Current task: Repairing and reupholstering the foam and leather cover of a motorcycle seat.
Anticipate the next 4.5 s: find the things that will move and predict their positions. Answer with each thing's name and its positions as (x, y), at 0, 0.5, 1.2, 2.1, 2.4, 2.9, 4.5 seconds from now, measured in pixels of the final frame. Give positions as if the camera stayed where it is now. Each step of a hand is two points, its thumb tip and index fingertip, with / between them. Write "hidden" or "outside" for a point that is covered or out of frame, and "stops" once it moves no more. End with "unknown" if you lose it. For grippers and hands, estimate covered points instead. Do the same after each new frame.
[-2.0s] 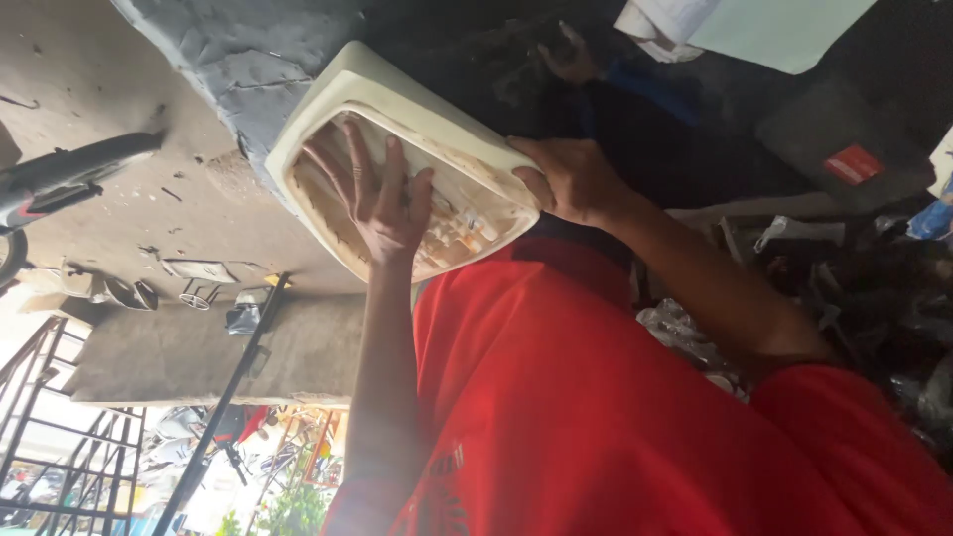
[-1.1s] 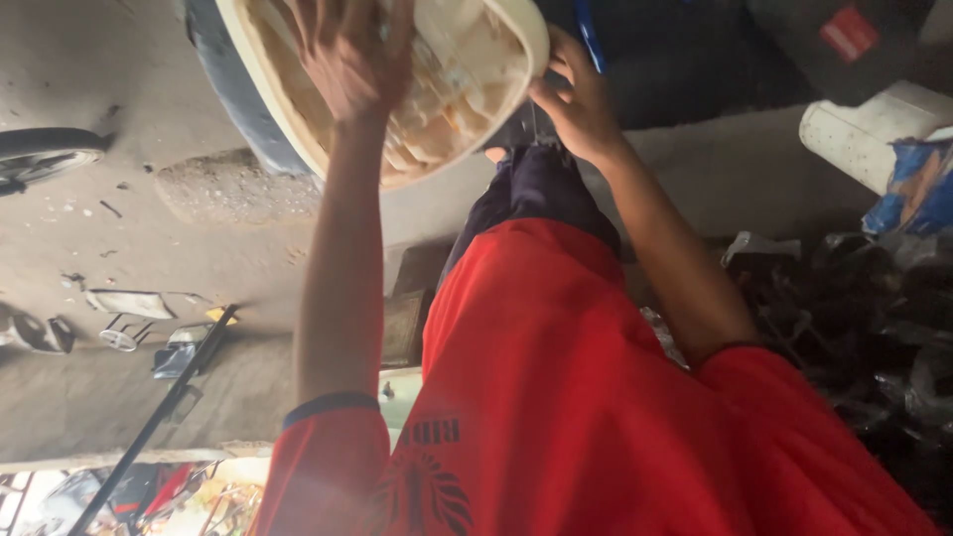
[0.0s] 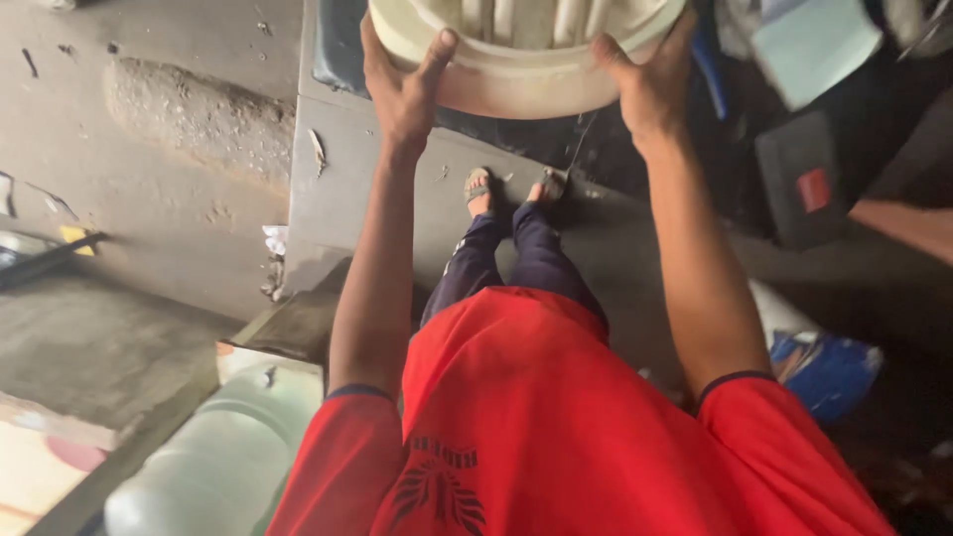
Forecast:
cream foam seat cushion: (524, 67) (486, 19) outside outside outside outside outside
white ribbed plastic seat base: (529, 18) outside outside outside outside outside hidden
left hand: (449, 33)/outside outside outside (468, 67)/outside (460, 72)/(449, 7) (452, 75)/(439, 31) (441, 56)/(427, 23)
right hand: (594, 42)/outside (471, 42)/outside (439, 2)/outside outside outside outside unknown

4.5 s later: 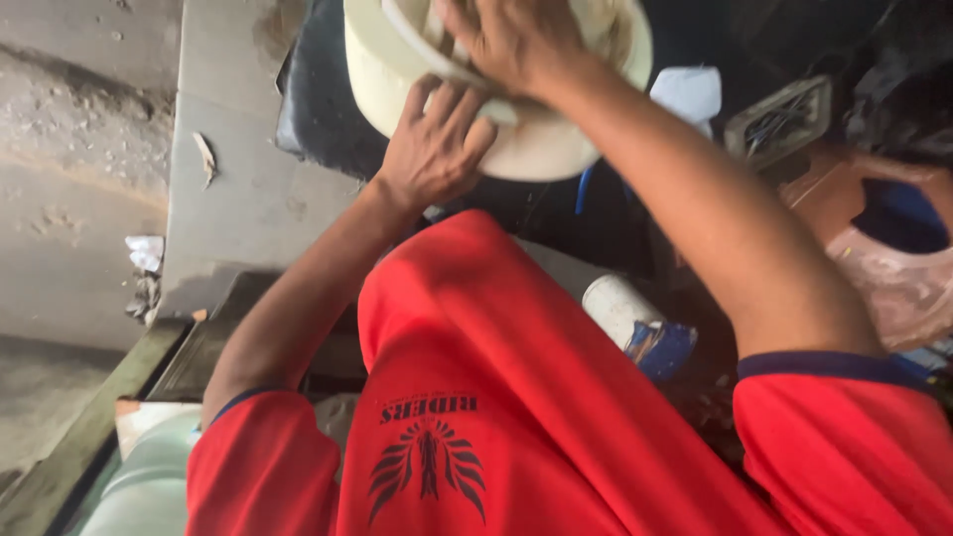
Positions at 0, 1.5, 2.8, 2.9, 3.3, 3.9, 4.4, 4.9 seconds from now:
cream foam seat cushion: (484, 89) (472, 57) (471, 44) (479, 44) (476, 43) (484, 57) (516, 90) (545, 78)
white ribbed plastic seat base: hidden (524, 71) (540, 53) (543, 58) (540, 57) (556, 61) (535, 117) (541, 112)
left hand: (481, 142)/(482, 116) (500, 170)/(436, 89) (468, 156)/(438, 90) (468, 156)/(440, 96) (469, 144)/(443, 94) (503, 155)/(456, 103) (451, 181)/(437, 106) (478, 80)/(461, 68)

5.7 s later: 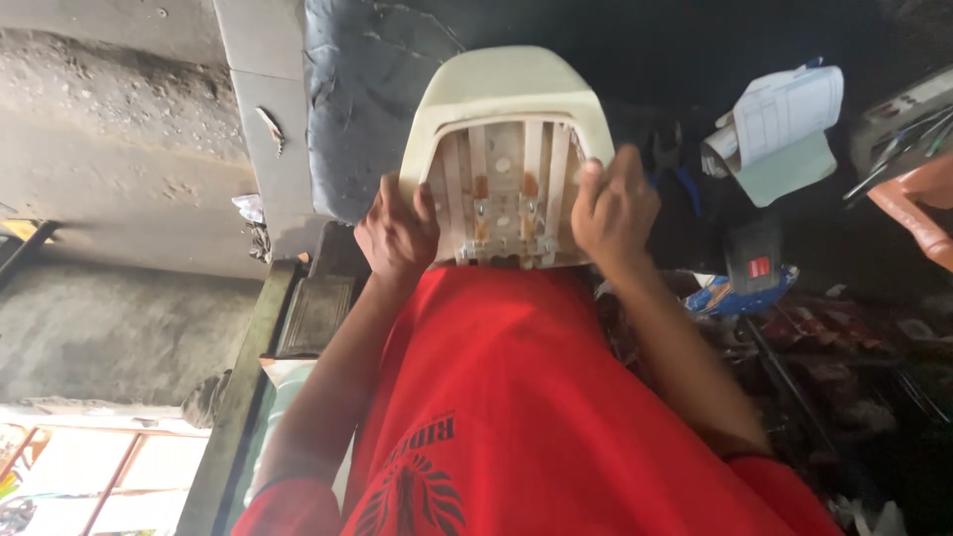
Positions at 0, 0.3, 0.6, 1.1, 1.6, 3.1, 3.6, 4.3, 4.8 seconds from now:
cream foam seat cushion: (506, 137) (505, 149) (506, 148) (505, 182) (496, 171) (482, 162) (490, 164) (497, 192) (497, 180)
white ribbed plastic seat base: (506, 191) (507, 199) (508, 194) (504, 201) (501, 209) (484, 188) (490, 184) (506, 198) (506, 183)
left hand: (424, 183)/(404, 178) (442, 166)/(412, 166) (442, 157)/(411, 171) (430, 164)/(399, 167) (520, 283)/(507, 208) (485, 221)/(488, 158) (504, 240)/(490, 151) (496, 232)/(502, 142) (495, 222)/(503, 129)
right hand: (590, 157)/(607, 165) (565, 141)/(599, 132) (567, 133)/(603, 134) (465, 282)/(502, 200) (488, 234)/(493, 202) (477, 260)/(504, 171) (506, 268)/(526, 227) (581, 234)/(596, 194) (560, 228)/(579, 175)

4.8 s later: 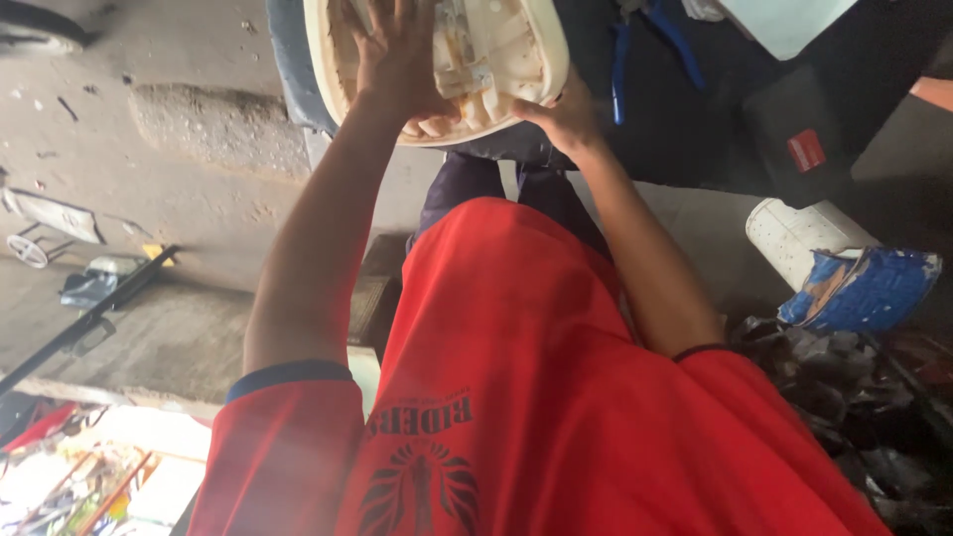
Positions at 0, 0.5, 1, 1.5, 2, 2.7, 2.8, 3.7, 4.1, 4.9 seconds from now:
cream foam seat cushion: (432, 52) (482, 1) (398, 70) (435, 86) (426, 93) (385, 89) (435, 182) (425, 107) (423, 103) (448, 103)
white ribbed plastic seat base: (444, 57) (425, 43) hidden hidden hidden hidden hidden (429, 114) (436, 105) (437, 117)
left hand: (449, 116)/outside (471, 58)/outside (308, 116)/(358, 88) (380, 114)/(371, 103) (339, 103)/(364, 85) (180, 86)/(262, 46) (172, 121)/(252, 83) (330, 93)/(319, 44) (344, 101)/(355, 70) (371, 130)/(387, 106)
right hand: (514, 108)/(533, 50) (485, 95)/(548, 19) (391, 205)/(369, 184) (497, 72)/(538, 23) (492, 72)/(502, 65) (566, 75)/outside outside/(590, 22) (505, 55)/(510, 8) (415, 135)/(426, 113) (412, 149)/(427, 152)

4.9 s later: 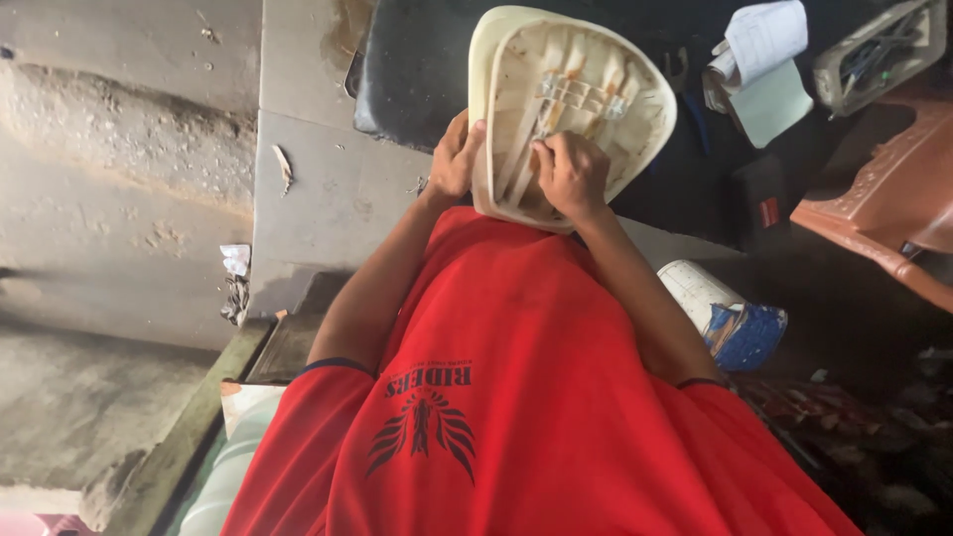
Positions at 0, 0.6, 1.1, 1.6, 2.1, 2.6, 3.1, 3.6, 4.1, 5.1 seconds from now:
cream foam seat cushion: (554, 116) (530, 112) (548, 108) (541, 114) (535, 104) (537, 100) (547, 90) (562, 117) (556, 88) (562, 88)
white ribbed plastic seat base: (573, 119) (696, 130) (657, 106) (583, 90) (583, 74) (574, 66) (590, 53) (588, 51) (600, 50) (636, 33)
left hand: (478, 122)/(478, 108) (489, 154)/(469, 94) (501, 150)/(474, 86) (521, 136)/(469, 76) (514, 104)/(478, 62) (504, 97)/(475, 69) (494, 88)/(474, 61) (489, 119)/(533, 143) (519, 83)/(481, 69) (518, 68)/(502, 66)
right hand: (534, 143)/(550, 149) (653, 117)/(660, 96) (644, 101)/(642, 75) (570, 85)/(582, 78) (560, 51)/(563, 30) (549, 49)/(559, 31) (564, 42)/(577, 27) (561, 31)/(574, 10) (560, 14)/(565, 3) (579, 5)/(569, 9)

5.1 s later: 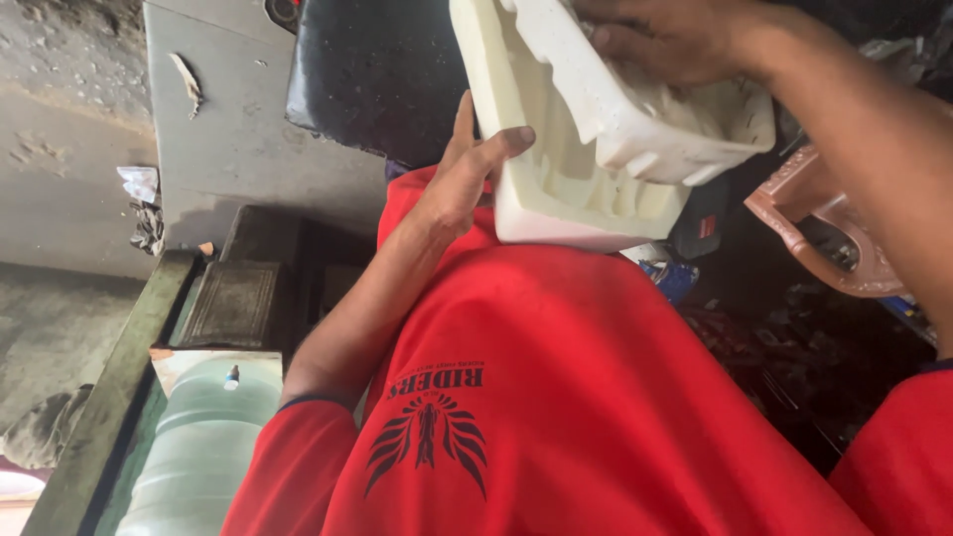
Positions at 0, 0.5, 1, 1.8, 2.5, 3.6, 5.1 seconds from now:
cream foam seat cushion: (566, 149) (596, 136) (589, 112) (587, 121) (591, 124) (571, 141) (571, 121)
white ribbed plastic seat base: (655, 86) (660, 46) (664, 5) (650, 32) (646, 39) (607, 89) (598, 98)
left hand: (523, 136)/(492, 86) (536, 100)/(504, 70) (525, 124)/(497, 75) (524, 135)/(492, 87) (532, 136)/(494, 90) (524, 128)/(494, 85) (545, 188)/(491, 136)

